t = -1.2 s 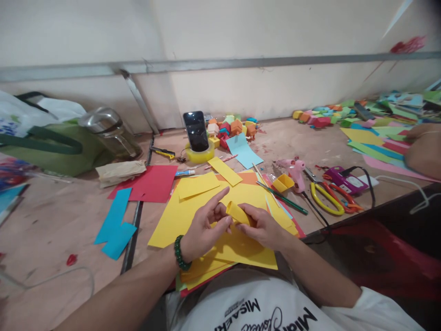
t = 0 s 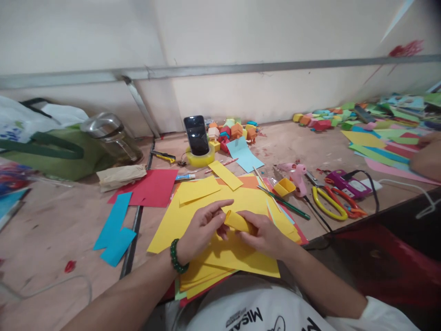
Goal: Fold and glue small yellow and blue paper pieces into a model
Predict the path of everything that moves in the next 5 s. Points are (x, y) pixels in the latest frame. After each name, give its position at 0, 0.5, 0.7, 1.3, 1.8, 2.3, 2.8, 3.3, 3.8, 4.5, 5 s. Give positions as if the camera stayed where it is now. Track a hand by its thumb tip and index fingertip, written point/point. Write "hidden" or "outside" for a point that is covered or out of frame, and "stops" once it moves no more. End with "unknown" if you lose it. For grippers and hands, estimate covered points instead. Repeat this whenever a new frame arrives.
folded yellow paper: (237, 222) (237, 227) (236, 228) (235, 231) (237, 233) (237, 237) (237, 237) (237, 237) (238, 236) (244, 228) (241, 213)
left hand: (231, 213)/(235, 203) (232, 223)/(237, 212) (228, 227)/(239, 212) (226, 229)/(239, 208) (231, 230)/(235, 228) (230, 238)/(230, 245) (244, 238)/(227, 246) (248, 234)/(230, 245) (249, 242)/(234, 248) (245, 237)/(231, 243) (243, 227)/(233, 238)
right hand: (239, 233)/(230, 224) (240, 236)/(229, 229) (240, 238)/(228, 228) (236, 227)/(229, 232) (236, 231)/(247, 242) (236, 236)/(247, 244) (235, 237)/(247, 245) (234, 239)/(247, 244) (233, 240)/(245, 246) (251, 206)/(244, 207) (245, 221)/(243, 195)

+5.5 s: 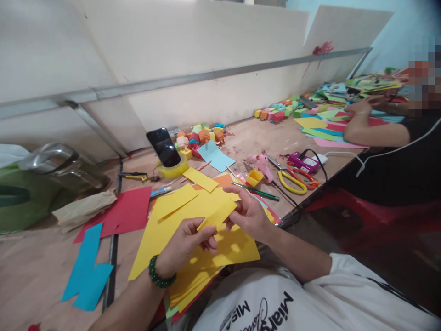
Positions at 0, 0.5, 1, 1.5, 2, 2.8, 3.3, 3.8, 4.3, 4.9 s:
folded yellow paper: (218, 213) (218, 214) (212, 232) (210, 228) (210, 230) (210, 238) (216, 218) (221, 218) (214, 221) (221, 217)
left hand: (220, 226)/(213, 241) (220, 225)/(213, 240) (220, 233)/(221, 244) (220, 231)/(221, 241) (222, 233)/(222, 247) (217, 224)/(220, 244) (210, 220)/(209, 219) (210, 227)/(213, 226) (205, 244)/(213, 229) (205, 243)/(211, 239)
right hand: (228, 209)/(226, 189) (225, 207)/(229, 193) (223, 220)/(220, 212) (220, 224)/(216, 217) (215, 221)/(211, 213) (215, 215)/(218, 206) (225, 203)/(226, 198) (230, 204)/(226, 204) (222, 216)/(220, 219) (231, 206)/(232, 205)

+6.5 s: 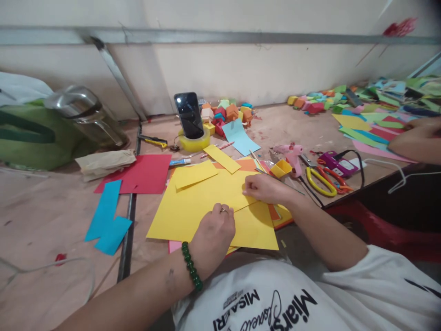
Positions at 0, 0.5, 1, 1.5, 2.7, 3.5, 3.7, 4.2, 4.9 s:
folded yellow paper: (238, 200) (236, 201) (233, 204) (240, 199) (235, 199) (230, 193) (235, 193) (239, 196) (238, 196)
left hand: (221, 220)/(228, 214) (222, 220)/(230, 212) (220, 223)/(230, 215) (218, 223)/(229, 214) (231, 205)/(228, 210) (221, 198)/(225, 176) (230, 210)/(235, 209) (220, 224)/(229, 221) (224, 225)/(230, 228)
right hand: (245, 190)/(248, 193) (232, 196)/(237, 195) (239, 204)/(243, 204) (253, 194)/(256, 195) (241, 194)/(243, 196) (238, 203)/(244, 198) (237, 205)/(244, 193) (253, 191)/(256, 191) (253, 185)/(257, 190)

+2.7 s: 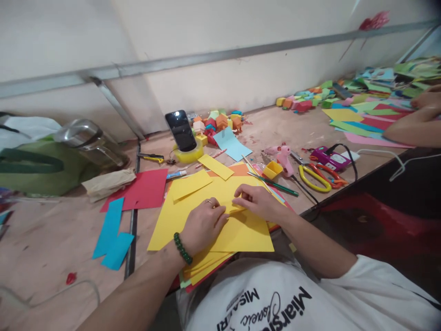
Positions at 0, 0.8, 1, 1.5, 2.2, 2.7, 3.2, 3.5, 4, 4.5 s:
folded yellow paper: (229, 205) (225, 200) (229, 200) (233, 202) (232, 202) (225, 216) (222, 197) (230, 207) (230, 205) (228, 203)
left hand: (225, 212)/(224, 217) (216, 206)/(217, 184) (224, 217)/(230, 215) (215, 231)/(226, 227) (219, 232)/(226, 234) (225, 212)/(223, 195) (219, 201)/(218, 203) (213, 208)/(219, 195) (220, 207)/(226, 204) (219, 206)/(222, 192)
right hand: (234, 200)/(237, 201) (233, 209)/(239, 204) (232, 211)/(238, 199) (248, 195)/(250, 195) (246, 190)/(251, 194) (235, 207)/(230, 209) (236, 192)/(226, 184) (234, 199)/(225, 188) (229, 209)/(228, 199) (230, 206)/(232, 189)

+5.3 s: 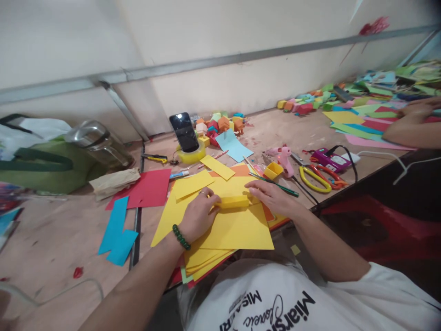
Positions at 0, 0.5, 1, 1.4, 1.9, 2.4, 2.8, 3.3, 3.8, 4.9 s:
folded yellow paper: (234, 200) (232, 203) (226, 202) (226, 202) (236, 207) (239, 209) (237, 210) (237, 210) (237, 209) (233, 202)
left hand: (215, 207)/(220, 206) (217, 212)/(229, 203) (221, 198)/(218, 179) (221, 200)/(215, 179) (218, 223)/(241, 207) (226, 219)/(234, 217) (225, 225)/(229, 225) (228, 225)/(229, 225) (228, 219)/(232, 221) (227, 214)/(223, 192)
right hand: (248, 189)/(243, 191) (240, 198)/(232, 190) (225, 207)/(228, 200) (237, 196)/(233, 192) (243, 203)/(240, 195) (245, 226)/(239, 203) (257, 209)/(249, 213) (256, 212)/(248, 209) (255, 214)/(244, 211) (240, 212)/(238, 190)

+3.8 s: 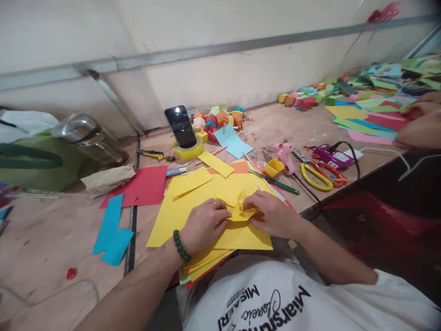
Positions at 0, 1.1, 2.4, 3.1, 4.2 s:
folded yellow paper: (236, 208) (231, 201) (223, 222) (228, 201) (231, 199)
left hand: (227, 218)/(230, 220) (225, 213)/(221, 190) (204, 209)/(213, 212) (237, 233)/(235, 218) (217, 213)/(223, 208)
right hand: (254, 213)/(243, 210) (239, 210)/(237, 187) (257, 201)/(234, 200) (241, 207)/(233, 206) (243, 206)/(237, 188)

